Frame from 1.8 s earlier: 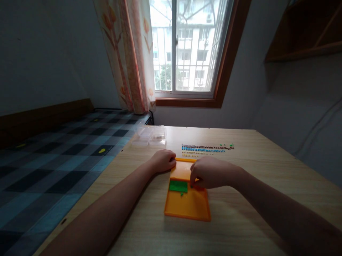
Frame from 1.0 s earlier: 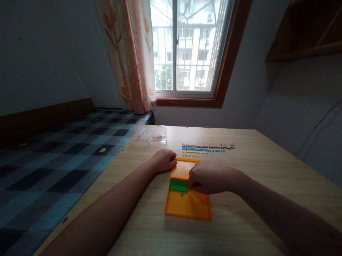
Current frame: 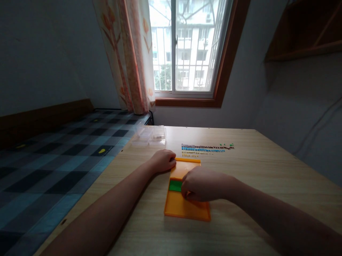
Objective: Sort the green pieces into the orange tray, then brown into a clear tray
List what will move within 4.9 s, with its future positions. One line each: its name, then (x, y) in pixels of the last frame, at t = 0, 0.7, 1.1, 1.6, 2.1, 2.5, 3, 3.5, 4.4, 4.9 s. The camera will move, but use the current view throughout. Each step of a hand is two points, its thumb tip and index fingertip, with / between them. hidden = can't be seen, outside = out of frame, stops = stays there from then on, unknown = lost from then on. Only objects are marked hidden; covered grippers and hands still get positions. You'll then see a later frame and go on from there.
small green piece: (183, 196) (193, 192) (195, 193) (193, 189) (190, 183) (191, 182) (191, 183) (189, 180) stops
left hand: (173, 162)/(170, 165) (173, 161)/(170, 164) (173, 161)/(171, 165) (174, 161)/(171, 165) (174, 161)/(171, 164) (174, 161)/(171, 165) (174, 161)/(171, 165) (171, 156)/(166, 159) (168, 145)/(165, 152) (167, 146)/(164, 153)
right hand: (191, 197)/(187, 201) (203, 192)/(195, 198) (201, 197)/(201, 202) (200, 189)/(197, 194) (196, 186)/(192, 190) (196, 186)/(194, 193) (197, 186)/(194, 190) (229, 151)/(224, 151) (239, 138)/(242, 136) (229, 144)/(230, 138)

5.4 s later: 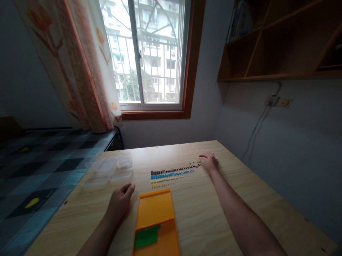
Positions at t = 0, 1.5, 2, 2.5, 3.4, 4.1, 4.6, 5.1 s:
small green piece: (190, 164) (191, 163) (191, 164) (188, 155) (164, 233) (161, 235) (162, 235) (163, 232)
right hand: (201, 158)/(200, 157) (191, 163)/(191, 162) (192, 163)/(192, 163) (189, 153)/(190, 154) (167, 233)/(166, 239) (171, 235)/(161, 241) stops

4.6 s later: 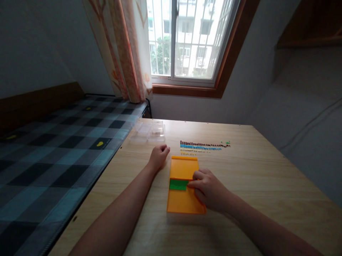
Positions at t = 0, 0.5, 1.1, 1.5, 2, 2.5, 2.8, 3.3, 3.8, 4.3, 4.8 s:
small green piece: (222, 142) (222, 142) (222, 142) (222, 142) (222, 142) (222, 142) (222, 142) (222, 139) (222, 140) (211, 150) (190, 185)
right hand: (195, 188)/(187, 189) (195, 186)/(188, 189) (194, 185)/(189, 188) (224, 152)/(218, 152) (236, 143)/(237, 140) (231, 136)/(234, 134) (229, 134)/(232, 132) (221, 140)/(221, 139) (221, 141)/(221, 141) (213, 150)/(212, 151) (195, 185)/(193, 187)

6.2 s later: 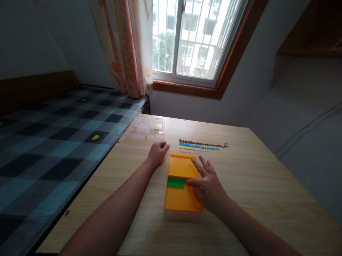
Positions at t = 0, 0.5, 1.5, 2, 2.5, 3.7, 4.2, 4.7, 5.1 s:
right hand: (195, 184)/(187, 185) (195, 184)/(187, 184) (223, 156)/(216, 152) (229, 140)/(232, 138) (225, 139)/(227, 136) (222, 141)/(225, 140) (223, 139)/(225, 136) (224, 138)/(226, 136) (227, 136)/(229, 134)

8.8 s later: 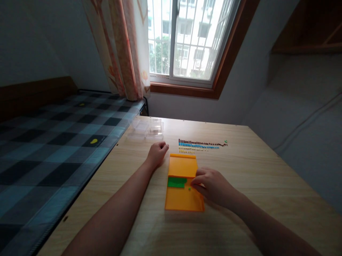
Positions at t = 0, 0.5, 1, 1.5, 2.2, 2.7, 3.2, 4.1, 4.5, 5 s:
small green piece: (189, 189) (186, 184) (186, 184) (187, 183) (187, 181) (187, 179) (185, 178) hidden hidden hidden
small green piece: (226, 142) (226, 142) (226, 142) (226, 142) (226, 142) (226, 142) (226, 142) (225, 138) (225, 139) (223, 135)
right hand: (193, 185)/(192, 191) (192, 187)/(186, 191) (191, 185)/(186, 188) (190, 185)/(187, 190) (192, 182)/(190, 187) (190, 182)/(190, 187) (224, 138)/(221, 137) (224, 139)/(225, 137) (223, 140)/(225, 138) (221, 136)/(222, 137)

